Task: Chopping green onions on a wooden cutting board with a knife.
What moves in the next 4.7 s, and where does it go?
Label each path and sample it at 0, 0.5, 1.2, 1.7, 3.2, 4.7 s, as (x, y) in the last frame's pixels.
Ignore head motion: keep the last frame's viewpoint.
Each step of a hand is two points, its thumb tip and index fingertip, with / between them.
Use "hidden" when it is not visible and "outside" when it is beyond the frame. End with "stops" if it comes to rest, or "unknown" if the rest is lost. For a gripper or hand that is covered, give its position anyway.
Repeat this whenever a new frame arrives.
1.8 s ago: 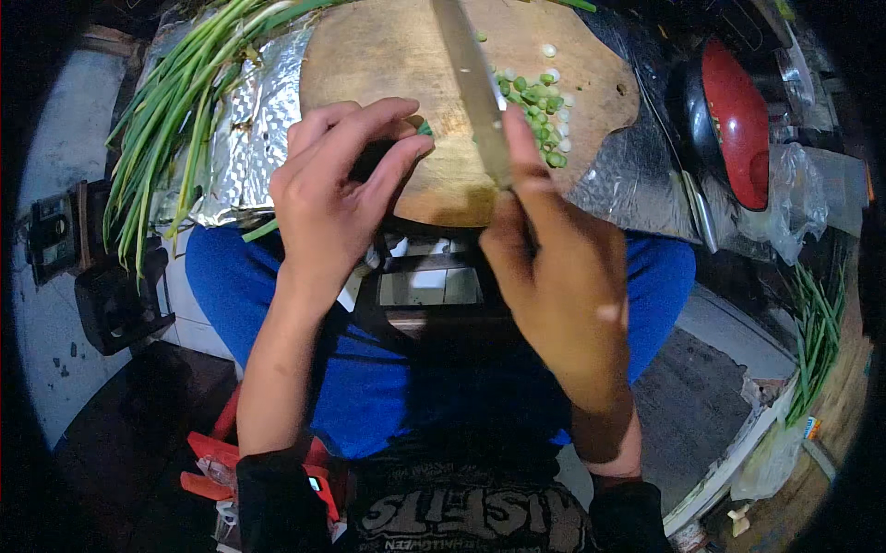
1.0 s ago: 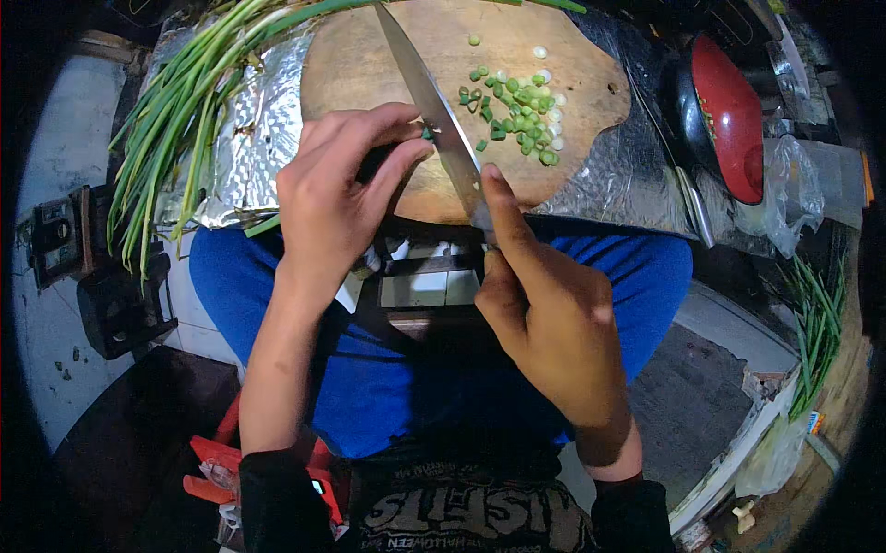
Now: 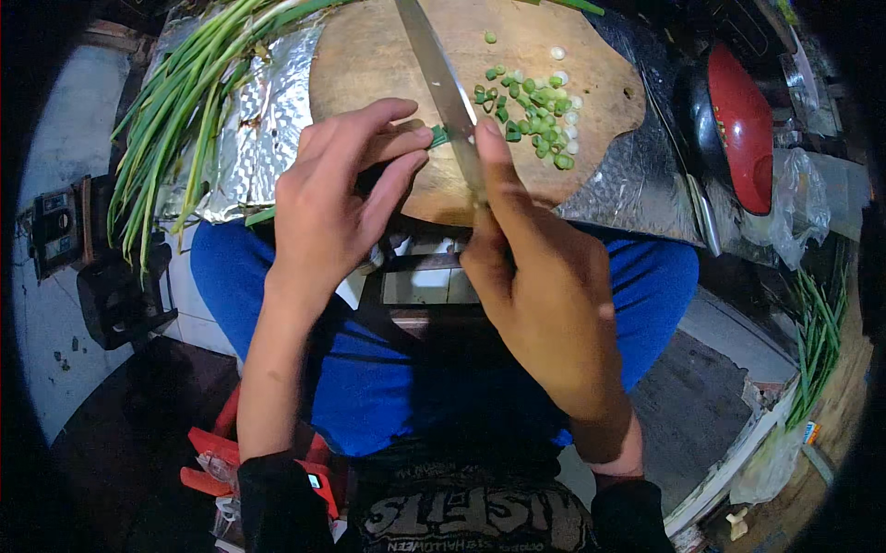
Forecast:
kitchen knife: (451, 106) (453, 126) (460, 105) (441, 122) (464, 113) (489, 113)
long green onion stalk: (435, 137) (431, 137) (379, 164) (376, 167) (371, 148) (443, 129)
left hand: (409, 159)/(402, 111) (414, 156)/(401, 105) (416, 155)/(394, 96) (417, 151)/(392, 89) (410, 124)/(394, 66) (420, 153)/(420, 126)
right hand: (477, 239)/(483, 125) (500, 270)/(495, 168) (483, 218)/(491, 113) (481, 244)/(470, 138) (496, 243)/(508, 140) (532, 260)/(540, 161)

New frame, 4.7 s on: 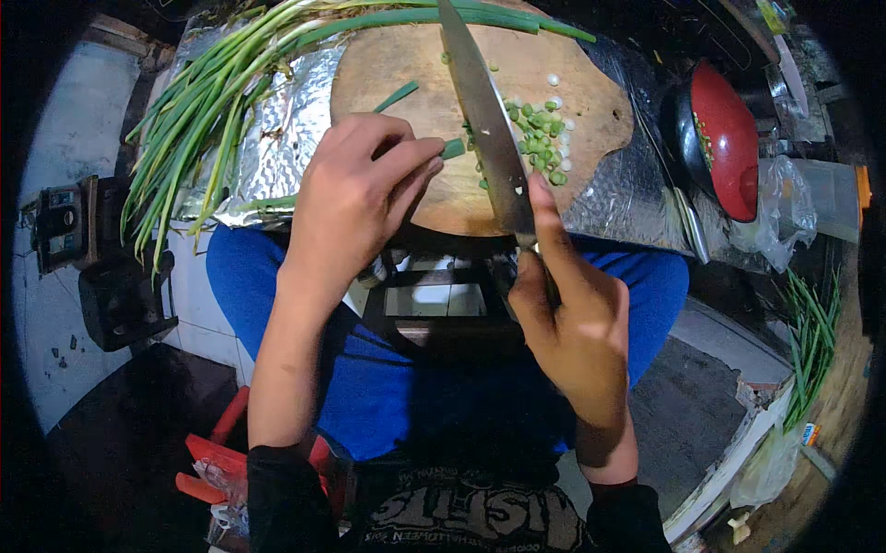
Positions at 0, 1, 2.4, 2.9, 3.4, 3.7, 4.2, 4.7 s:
kitchen knife: (491, 135) (469, 184) (465, 161) (462, 154) (476, 155) (461, 157) (450, 137) (454, 147)
right hand: (529, 266)/(536, 178) (501, 340)/(514, 243) (506, 304)/(506, 209) (494, 286)/(494, 189) (510, 284)/(511, 190) (498, 292)/(495, 196) (472, 261)/(478, 156) (488, 265)/(487, 167)

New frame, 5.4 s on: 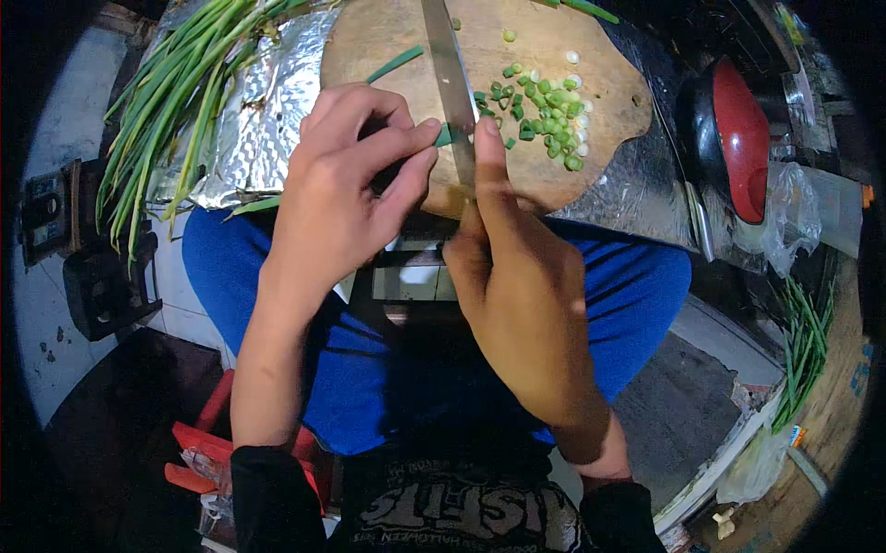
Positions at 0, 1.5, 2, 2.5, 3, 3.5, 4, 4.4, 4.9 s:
kitchen knife: (457, 105) (459, 120) (455, 99) (476, 105) (466, 127) (455, 108) (480, 97) (467, 125) (455, 98)
left hand: (421, 153)/(428, 131) (416, 151)/(418, 125) (412, 157)/(420, 129) (406, 148)/(407, 125) (421, 156)/(423, 132) (415, 163)/(429, 133) (415, 164)/(424, 138) (422, 166)/(428, 140) (419, 172)/(429, 144)
right hand: (466, 234)/(486, 122) (498, 263)/(497, 155) (469, 235)/(487, 117) (501, 237)/(518, 130) (510, 268)/(509, 170) (477, 247)/(489, 136) (499, 227)/(519, 118) (500, 267)/(508, 165) (450, 233)/(496, 116)

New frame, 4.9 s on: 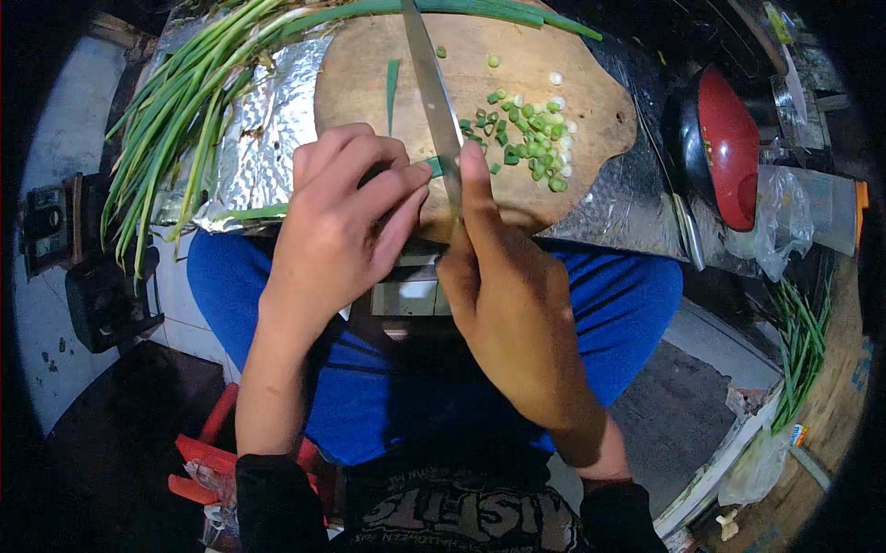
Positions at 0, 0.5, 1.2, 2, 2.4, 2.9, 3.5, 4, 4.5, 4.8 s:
kitchen knife: (442, 127) (454, 139) (440, 123) (451, 143) (449, 152) (443, 105) (452, 152) (452, 162) (450, 122) (443, 148)
right hand: (441, 256)/(481, 144) (488, 262)/(489, 164) (447, 247)/(472, 140) (486, 275)/(485, 183) (479, 290)/(483, 189) (460, 219)/(473, 117) (488, 280)/(487, 187) (487, 308)/(481, 198) (463, 238)/(474, 134) (477, 276)/(472, 181)

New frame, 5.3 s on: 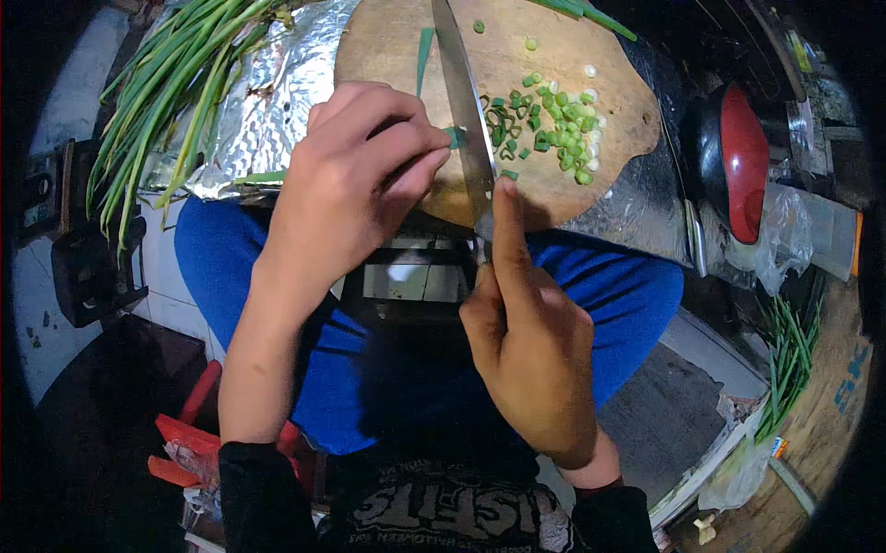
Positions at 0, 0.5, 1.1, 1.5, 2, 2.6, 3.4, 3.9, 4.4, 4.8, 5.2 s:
kitchen knife: (473, 142) (473, 82) (468, 131) (460, 72) (476, 120) (477, 137) (468, 84) (473, 118) (464, 81) (475, 103) (465, 112)
right hand: (480, 293)/(503, 182) (474, 203)/(502, 96) (495, 278)/(505, 174) (462, 196)/(487, 92) (491, 262)/(507, 158) (500, 289)/(513, 179) (473, 214)/(498, 100) (491, 256)/(507, 154) (466, 213)/(482, 104) (483, 240)/(506, 127) (478, 247)/(495, 143)

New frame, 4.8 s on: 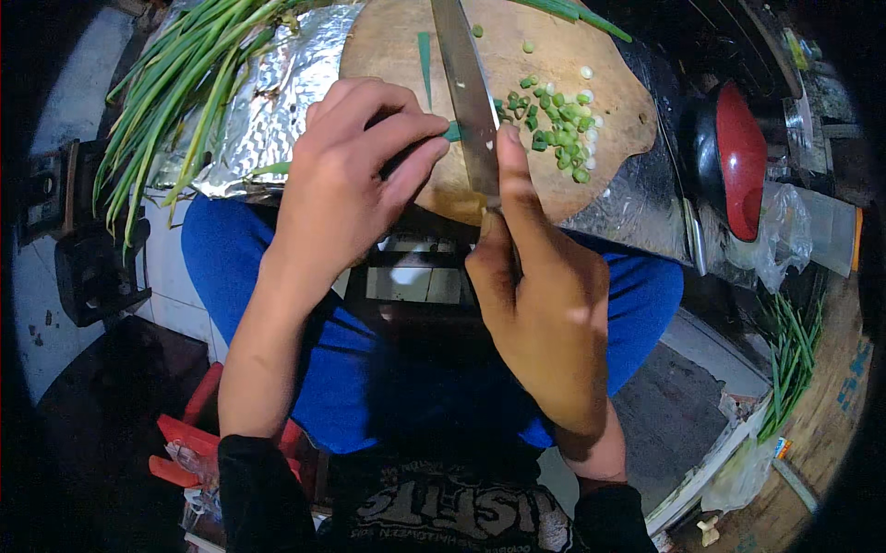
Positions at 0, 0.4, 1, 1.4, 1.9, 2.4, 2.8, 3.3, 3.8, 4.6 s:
kitchen knife: (473, 105) (464, 114) (481, 92) (473, 116) (477, 125) (483, 112) (477, 122) (480, 142) (458, 153) (470, 106)
long green onion stalk: (451, 131) (450, 131) (448, 129) (447, 128) (450, 130) (453, 132) (457, 132) (456, 133) (446, 136) (433, 131)
right hand: (482, 237)/(503, 127) (477, 245)/(493, 144) (490, 216)/(519, 110) (484, 245)/(503, 145) (490, 249)/(509, 153) (494, 233)/(516, 135) (497, 250)/(510, 150) (501, 286)/(511, 183) (468, 353)/(498, 247) (456, 286)/(497, 166)

